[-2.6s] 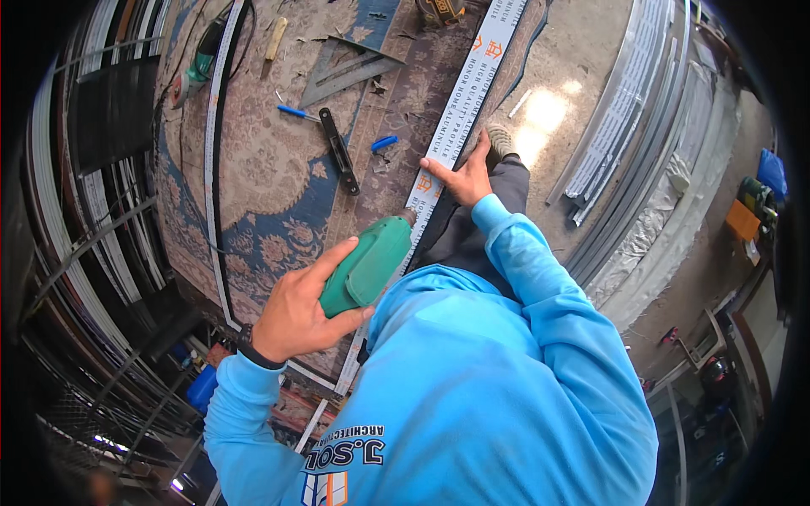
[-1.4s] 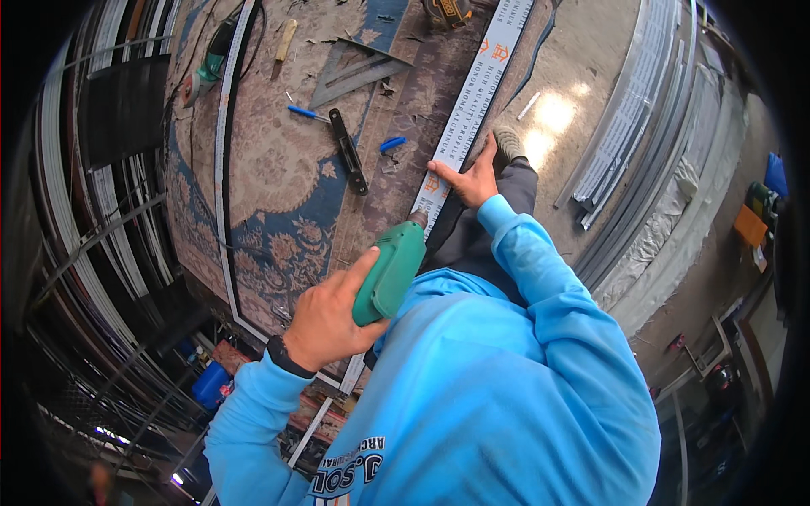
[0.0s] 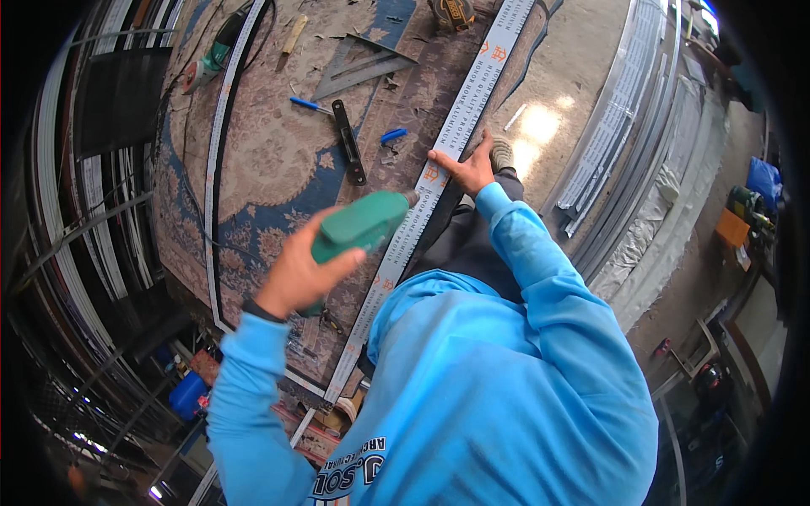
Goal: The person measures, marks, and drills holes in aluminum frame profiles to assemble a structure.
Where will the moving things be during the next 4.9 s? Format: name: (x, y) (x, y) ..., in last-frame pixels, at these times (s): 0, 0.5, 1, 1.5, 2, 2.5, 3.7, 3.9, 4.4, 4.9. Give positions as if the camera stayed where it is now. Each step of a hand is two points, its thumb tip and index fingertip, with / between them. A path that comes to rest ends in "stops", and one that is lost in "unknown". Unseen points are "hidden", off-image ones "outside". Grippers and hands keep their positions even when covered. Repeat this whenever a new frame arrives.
green electric drill: (361, 225) (393, 224) (396, 214) (392, 229) (401, 225) (400, 253) (403, 235) (383, 230) (390, 226) (398, 234)
left hand: (364, 253)/(351, 212) (378, 261)/(375, 197) (371, 245)/(379, 193) (379, 273)/(379, 202) (390, 265)/(388, 197) (376, 309)/(399, 231) (382, 280)/(387, 212) (378, 278)/(372, 205) (381, 267)/(377, 200) (389, 279)/(383, 209)

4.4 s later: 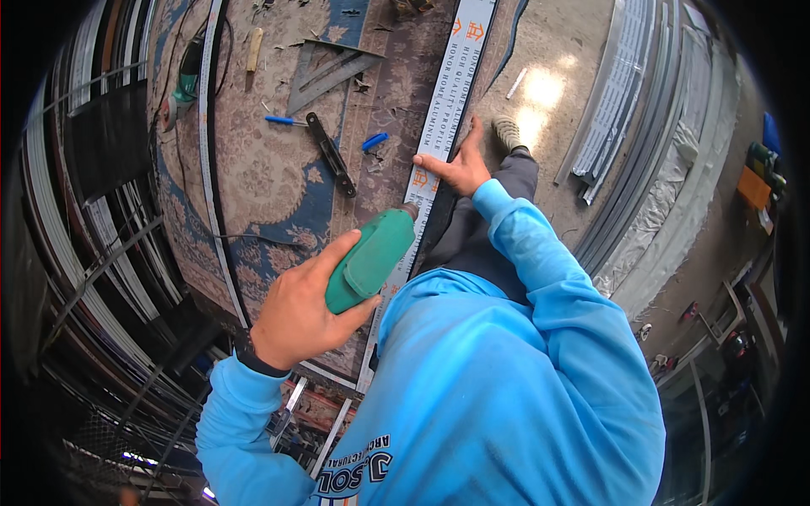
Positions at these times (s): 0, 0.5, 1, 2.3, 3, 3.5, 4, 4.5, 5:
green electric drill: (372, 258) (384, 262) (394, 267) (356, 262) (369, 250) (372, 263) (346, 230) (335, 214) (350, 270)
left hand: (369, 301)/(355, 233) (381, 308)/(364, 239) (391, 317)/(373, 255) (357, 311)/(340, 239) (368, 291)/(354, 224) (373, 306)/(356, 241) (336, 262)/(331, 216) (323, 239)/(321, 195) (351, 320)/(332, 249)
right hand: (419, 160)/(469, 118) (418, 160)/(467, 118) (420, 160)/(469, 117) (421, 160)/(471, 116) (419, 160)/(467, 118) (419, 160)/(469, 117) (422, 162)/(474, 119) (424, 159)/(476, 118) (431, 180)/(480, 136)

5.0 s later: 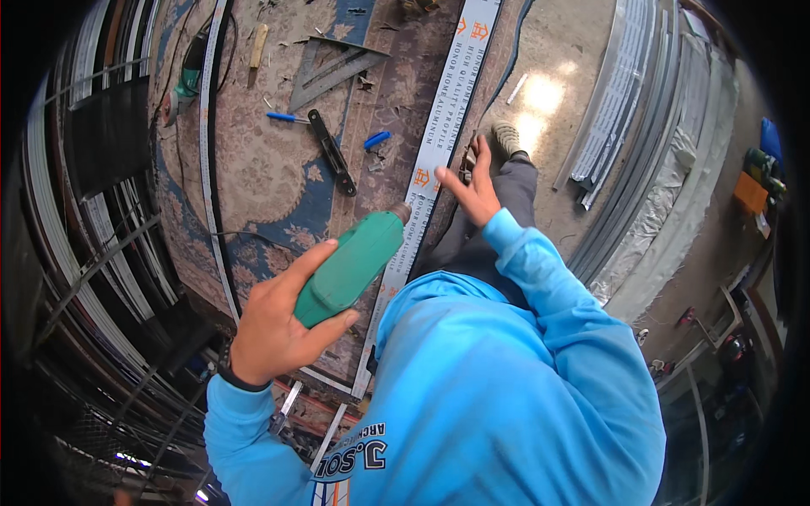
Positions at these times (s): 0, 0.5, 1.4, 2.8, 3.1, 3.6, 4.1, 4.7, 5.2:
green electric drill: (352, 266) (374, 255) (364, 259) (363, 249) (342, 227) (325, 197) (335, 238) (259, 239) (295, 201)
left hand: (351, 318)/(333, 244) (373, 300)/(361, 231) (351, 306)/(363, 235) (363, 294)/(354, 224) (330, 257)/(328, 206) (295, 190)/(316, 184) (318, 276)/(318, 215) (270, 287)/(247, 247) (312, 237)/(287, 206)
right hand: (433, 180)/(482, 137) (422, 148)/(472, 121) (423, 150)/(463, 122) (425, 150)/(474, 123) (426, 150)/(473, 125) (429, 151)/(479, 123) (429, 164)/(478, 125) (482, 101)/(505, 85) (480, 105)/(490, 96)

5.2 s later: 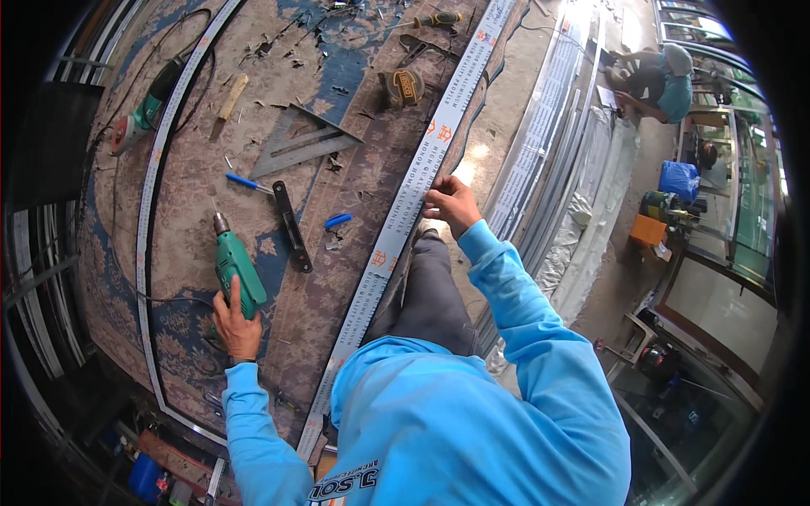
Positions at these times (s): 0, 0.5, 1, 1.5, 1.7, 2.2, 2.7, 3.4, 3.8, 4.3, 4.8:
green electric drill: (238, 271) (250, 272) (251, 272) (252, 271) (252, 272) (251, 270) (252, 270) (253, 270) (251, 271) (233, 278) (386, 220)
left hand: (251, 310)/(234, 276) (267, 306)/(245, 279) (268, 305)/(246, 278) (270, 304)/(247, 278) (270, 304)/(247, 278) (272, 304)/(247, 277) (271, 303)/(247, 277) (272, 303)/(247, 276) (270, 303)/(245, 275) (255, 318)/(221, 279) (386, 279)/(364, 195)
right hand: (425, 194)/(432, 186) (427, 194)/(437, 186) (427, 194)/(436, 186) (427, 195)/(439, 184) (427, 196)/(439, 185) (422, 211)/(433, 200) (430, 193)/(442, 180) (417, 224)/(430, 211) (405, 250)/(420, 232) (425, 211)/(448, 189) (386, 208)/(444, 168)

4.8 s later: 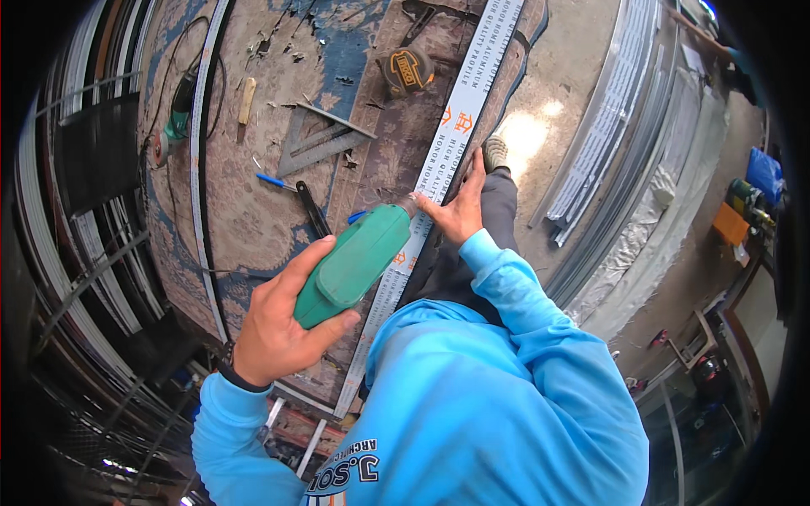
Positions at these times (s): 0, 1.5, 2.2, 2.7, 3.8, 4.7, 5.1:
green electric drill: (356, 262) (375, 206) (372, 184) (370, 244) (396, 244) (379, 256) (404, 268)
left hand: (352, 320)/(331, 240) (376, 252)/(370, 169) (373, 220)/(363, 153) (362, 304)/(358, 223) (379, 299)/(387, 214) (381, 303)/(357, 233) (397, 318)/(384, 254)

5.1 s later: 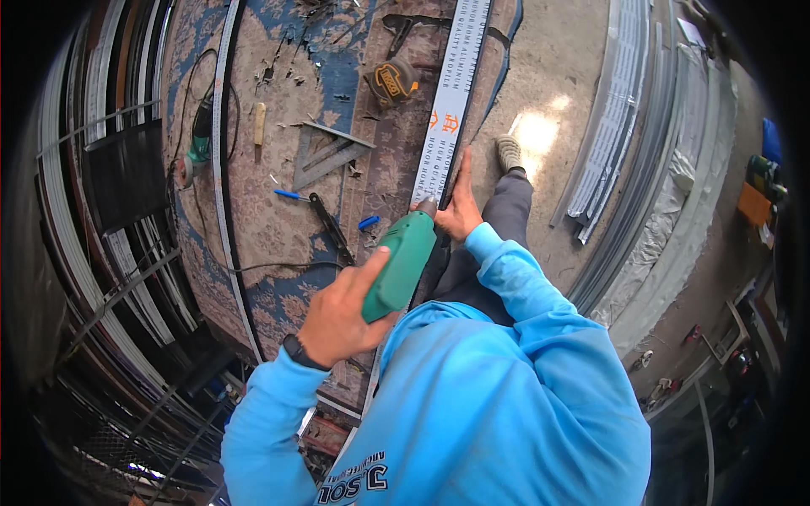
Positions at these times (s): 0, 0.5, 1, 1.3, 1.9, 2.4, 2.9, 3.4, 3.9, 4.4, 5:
green electric drill: (399, 263) (372, 241) (373, 241) (371, 228) (383, 263) (336, 206) (330, 192) (355, 228) (364, 245) (364, 237) (376, 261)
left hand: (395, 311)/(378, 251) (370, 288)/(361, 209) (368, 286)/(360, 211) (367, 274)/(359, 201) (375, 314)/(361, 246) (317, 231)/(318, 191) (300, 191)/(315, 182) (341, 267)/(328, 206) (355, 290)/(347, 215) (358, 281)/(355, 209) (366, 309)/(359, 241)

